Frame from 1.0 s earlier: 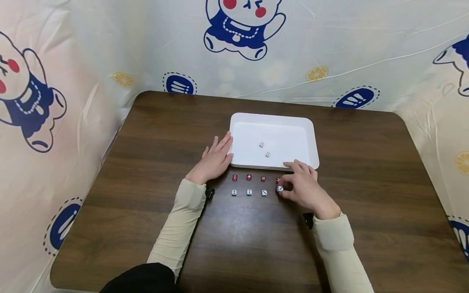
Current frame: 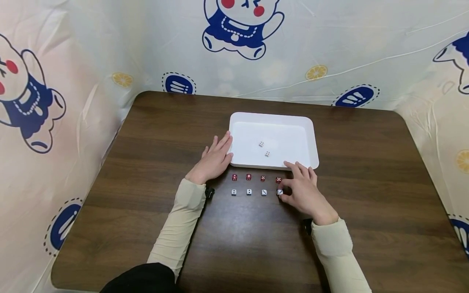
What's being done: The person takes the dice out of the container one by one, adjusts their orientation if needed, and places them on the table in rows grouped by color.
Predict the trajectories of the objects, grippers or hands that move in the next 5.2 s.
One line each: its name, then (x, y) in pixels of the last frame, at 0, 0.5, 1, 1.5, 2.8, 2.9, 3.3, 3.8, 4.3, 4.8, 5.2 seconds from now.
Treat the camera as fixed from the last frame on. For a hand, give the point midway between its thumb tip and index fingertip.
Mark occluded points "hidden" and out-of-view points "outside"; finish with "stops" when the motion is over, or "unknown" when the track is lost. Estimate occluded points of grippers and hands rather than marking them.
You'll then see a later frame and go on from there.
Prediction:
right hand: (274, 195) (274, 195) (274, 195) (273, 195) (268, 168) (267, 165) (265, 155) (261, 147) (257, 145) stops

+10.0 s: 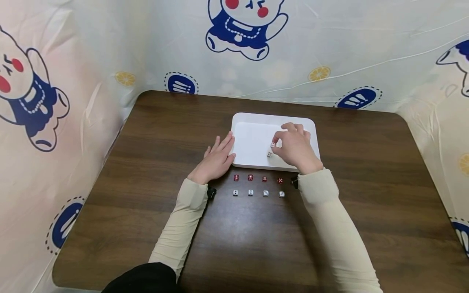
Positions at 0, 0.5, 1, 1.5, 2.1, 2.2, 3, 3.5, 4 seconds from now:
white die: (273, 145) (280, 152) (289, 163) (295, 177) (297, 187) (297, 189) (297, 195) stops
right hand: (268, 147) (275, 155) (284, 165) (290, 181) (292, 191) (292, 193) (293, 198) stops

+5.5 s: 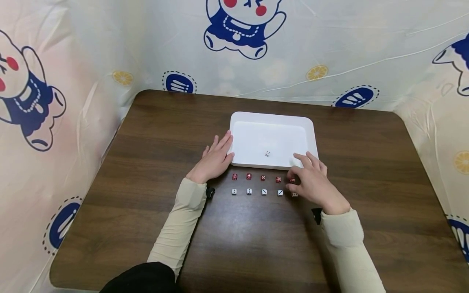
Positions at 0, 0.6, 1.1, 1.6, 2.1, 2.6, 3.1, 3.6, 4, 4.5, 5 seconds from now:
right hand: (283, 184) (274, 163) (265, 155) (263, 153) (263, 155) (263, 156) (262, 156) (263, 155) stops

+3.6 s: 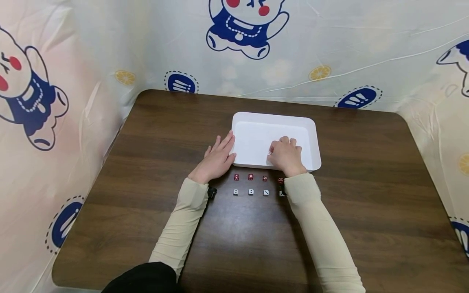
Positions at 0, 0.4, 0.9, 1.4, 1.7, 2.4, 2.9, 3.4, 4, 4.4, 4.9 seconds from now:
white die: (270, 154) (270, 153) (272, 151) (274, 152) (274, 153) (281, 154) (287, 155) (294, 162) (302, 170) (308, 176) (311, 181)
right hand: (265, 156) (265, 154) (266, 153) (268, 154) (269, 155) (276, 155) (282, 157) (288, 163) (297, 172) (301, 178) (306, 185)

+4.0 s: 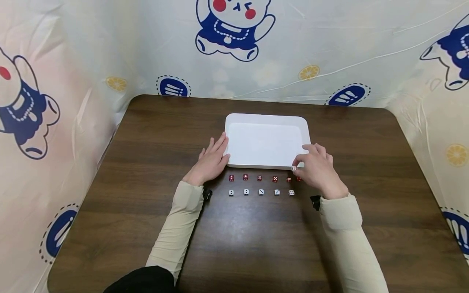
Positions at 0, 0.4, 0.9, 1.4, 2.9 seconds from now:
white die: (294, 168) (299, 174) (303, 179) (304, 185) hidden
right hand: (289, 171) (293, 176) (298, 182) (299, 188) unknown

